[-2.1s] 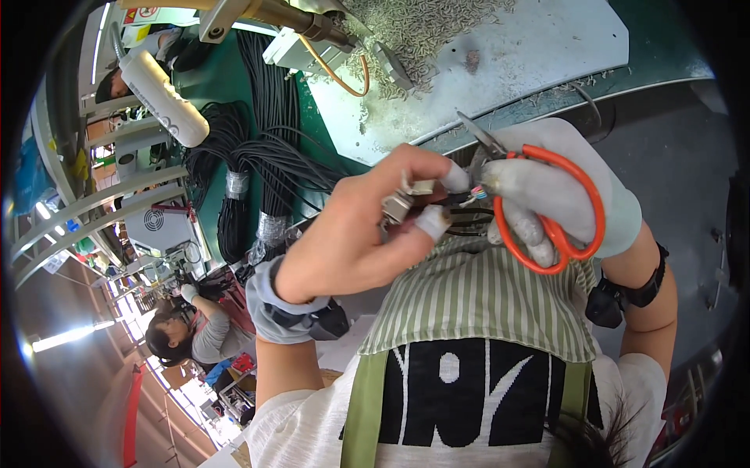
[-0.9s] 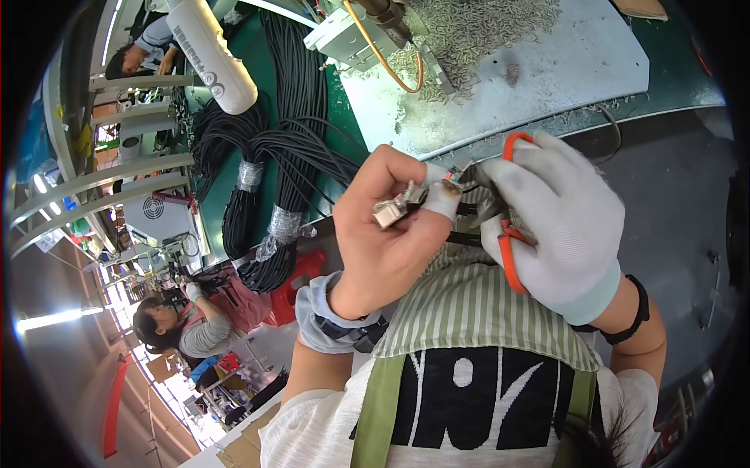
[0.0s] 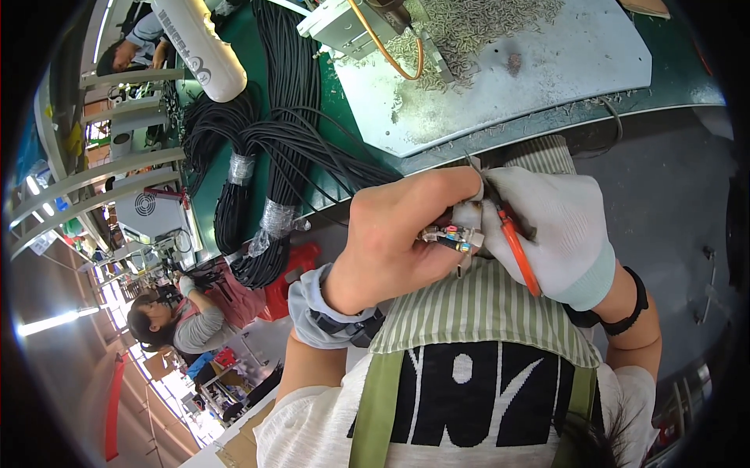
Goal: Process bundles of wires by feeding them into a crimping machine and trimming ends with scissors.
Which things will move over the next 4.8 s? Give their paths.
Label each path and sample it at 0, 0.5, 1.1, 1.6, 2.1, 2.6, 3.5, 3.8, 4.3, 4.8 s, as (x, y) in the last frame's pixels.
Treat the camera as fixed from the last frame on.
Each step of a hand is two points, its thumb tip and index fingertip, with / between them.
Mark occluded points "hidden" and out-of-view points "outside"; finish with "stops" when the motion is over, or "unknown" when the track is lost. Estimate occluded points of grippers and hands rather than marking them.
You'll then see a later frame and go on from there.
orange-handled scissors: (506, 222) (489, 211) (507, 75) (462, 32) (466, 30) (465, 36) (581, 181) (608, 197) (530, 225) (511, 224)
black cable bundle with plastic wrap: (250, 140) (248, 145) (249, 128) (264, 93) (269, 84) (260, 95) (261, 131) (273, 133) (250, 141) (246, 149)
left hand: (459, 205)/(456, 186) (448, 178)/(438, 159) (395, 79)/(393, 87) (419, 57)/(410, 51) (409, 61)/(408, 52) (416, 51)/(411, 47) (507, 198)/(501, 156) (517, 201)/(538, 159) (486, 184)/(469, 165) (462, 189)/(443, 169)
right hand: (495, 213)/(488, 181) (489, 187)/(481, 155) (473, 71)/(489, 91) (427, 24)/(452, 41) (444, 41)/(432, 23) (432, 31)/(450, 45) (551, 167)/(540, 183) (595, 160)/(570, 195) (530, 198)/(532, 179) (490, 213)/(491, 194)

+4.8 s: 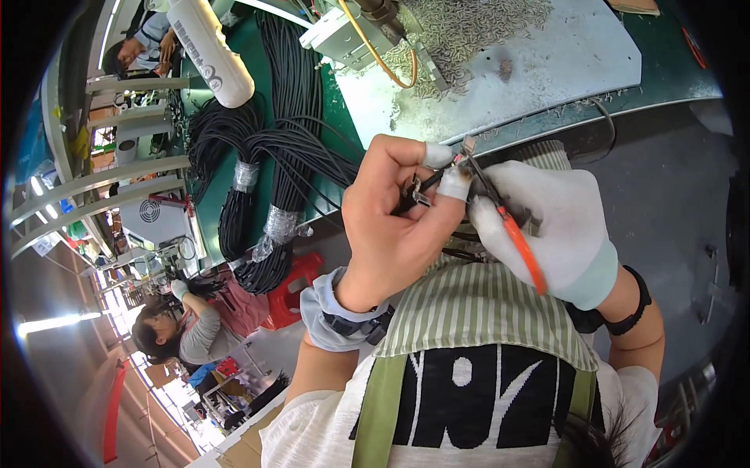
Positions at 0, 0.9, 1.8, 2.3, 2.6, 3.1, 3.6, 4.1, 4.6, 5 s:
orange-handled scissors: (506, 216) (484, 59) (459, 39) (459, 41) (552, 96) (539, 183) (521, 224) (528, 218) (521, 202) (495, 85)
black cable bundle with plastic wrap: (253, 147) (260, 121) (272, 91) (263, 108) (257, 118) (263, 135) (263, 135) (264, 136) (267, 135) (266, 121)
left hand: (457, 184)/(438, 165) (404, 62)/(404, 64) (409, 63)/(403, 60) (402, 64)/(406, 64) (400, 133)/(391, 111) (464, 206)/(468, 165) (475, 178)/(455, 158) (480, 172)/(470, 152) (471, 164)/(470, 149) (407, 76)/(407, 64)
right hand: (485, 207)/(485, 188) (447, 48)/(472, 71) (422, 40)/(452, 53) (426, 34)/(448, 53) (512, 84)/(527, 89) (508, 172)/(517, 188) (502, 209)/(515, 199) (499, 217)/(514, 211) (496, 196)/(501, 186) (467, 81)/(487, 88)

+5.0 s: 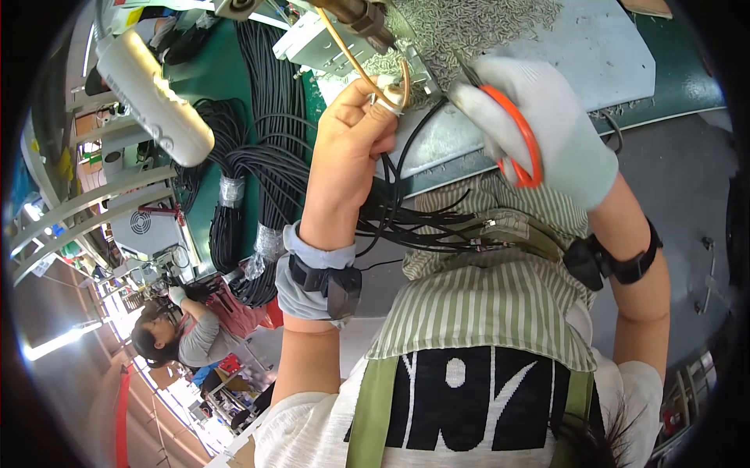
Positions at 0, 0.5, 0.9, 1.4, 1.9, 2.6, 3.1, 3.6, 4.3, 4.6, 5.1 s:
orange-handled scissors: (502, 115) (462, 55) (463, 55) (463, 58) (503, 102) (531, 67) (464, 52) (461, 56) (513, 89) (531, 210) (517, 220)
black cable bundle with plastic wrap: (239, 164) (244, 132) (246, 126) (238, 143) (230, 162) (232, 146) (239, 134) (239, 139) (230, 164) (226, 176) (227, 191)
left hand: (396, 99)/(396, 81) (399, 76)/(398, 74) (406, 80)/(404, 87) (396, 85)/(399, 71) (398, 133)/(405, 118) (388, 117)/(388, 96) (398, 78)/(395, 62) (399, 87)/(391, 85) (367, 105)/(378, 92) (366, 179)/(449, 157) (438, 222)/(433, 195)
right hand: (469, 110)/(492, 115) (421, 52)/(441, 67) (432, 76)/(433, 59) (424, 57)/(458, 78) (457, 98)/(484, 109) (497, 73)/(488, 85) (420, 45)/(453, 71) (419, 53)/(450, 73) (476, 73)/(491, 101) (509, 173)/(523, 167) (492, 214)/(499, 200)

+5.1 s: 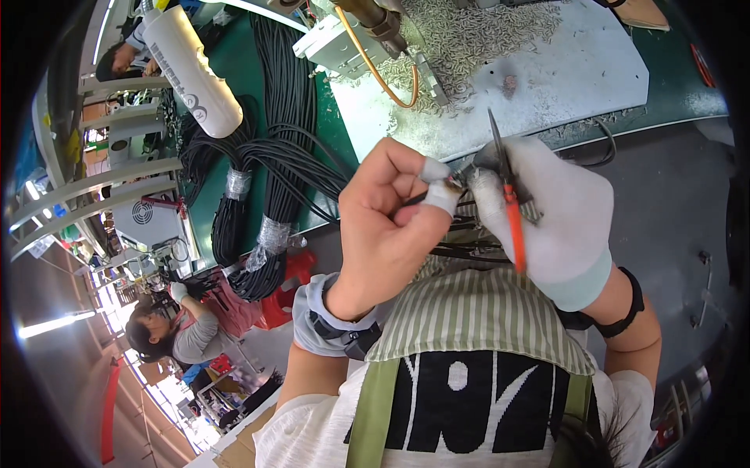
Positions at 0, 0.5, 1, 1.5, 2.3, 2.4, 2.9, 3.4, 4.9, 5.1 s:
orange-handled scissors: (511, 197) (502, 232) (498, 230) (516, 233) (501, 220) (499, 221) (511, 226) (476, 72) (472, 65) (580, 154)
black cable bundle with plastic wrap: (246, 157) (244, 156) (247, 158) (248, 158) (249, 154) (248, 156) (248, 157) (250, 143) (254, 138) (247, 148)
left hand: (438, 199)/(435, 173) (452, 198)/(446, 170) (449, 193)/(439, 176) (468, 192)/(458, 174) (460, 187)/(452, 174) (458, 188)/(453, 176) (459, 188)/(463, 167) (398, 78)/(405, 78) (414, 120)/(391, 90) (375, 224)/(371, 174)
right hand: (488, 190)/(494, 179) (493, 213)/(492, 194) (491, 195)/(492, 180) (486, 223)/(490, 232) (493, 185)/(500, 173) (500, 183)/(505, 170) (484, 220)/(487, 223) (446, 58)/(474, 79) (449, 65)/(467, 82) (550, 144)/(555, 153)

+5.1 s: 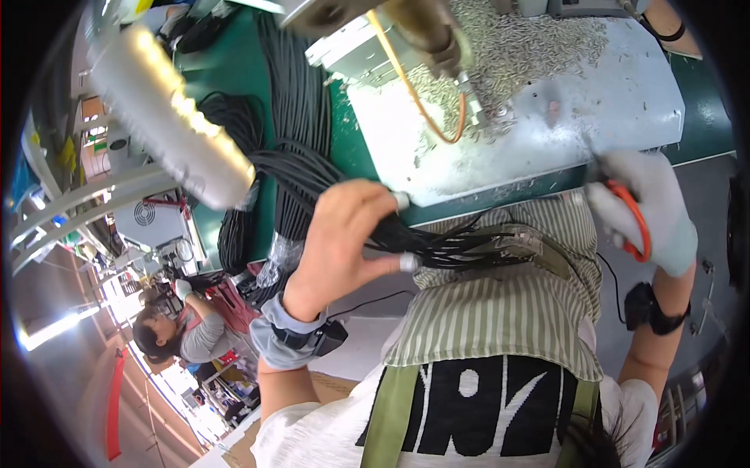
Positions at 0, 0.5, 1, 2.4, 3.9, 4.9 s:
orange-handled scissors: (619, 201) (618, 257) (627, 293) (276, 128) (672, 315) (486, 316)
black cable bundle with plastic wrap: (260, 164) (235, 195) (253, 164) stops
black cable bundle with plastic wrap: (291, 232) (291, 232) (291, 232) (253, 275) (350, 255) (299, 238)
left hand: (401, 251)/(400, 200) (340, 264)/(340, 251) (223, 227)/(217, 224) (147, 225)/(162, 212) (595, 325)/(623, 295) (498, 325)/(516, 276)
right hand: (592, 189)/(594, 194) (611, 222)/(595, 218) (635, 252)/(618, 240) (256, 105)/(259, 117) (683, 322)/(684, 271) (470, 316)/(457, 283)

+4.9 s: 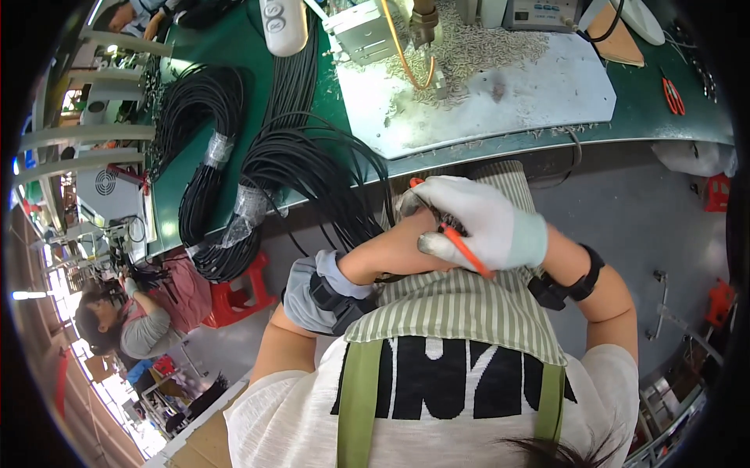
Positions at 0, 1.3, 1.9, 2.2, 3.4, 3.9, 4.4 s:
orange-handled scissors: (451, 234) (536, 192) (560, 232) (562, 260) (539, 239) (545, 245) (531, 226)
black cable bundle with plastic wrap: (264, 178) (277, 168) (258, 190) (251, 202) (283, 167) (295, 165) (280, 158)
left hand: (461, 264)/(472, 221) (489, 175)/(488, 151) (496, 219)/(500, 176) (494, 277)/(525, 248) (502, 211)/(491, 192) (502, 225)/(509, 191) (493, 196)/(483, 176)
right hand: (435, 234)/(421, 202) (517, 182)/(508, 196) (534, 196)/(530, 190) (552, 240)/(540, 264) (538, 223)/(545, 210) (526, 232)/(531, 219) (511, 218)/(517, 215)

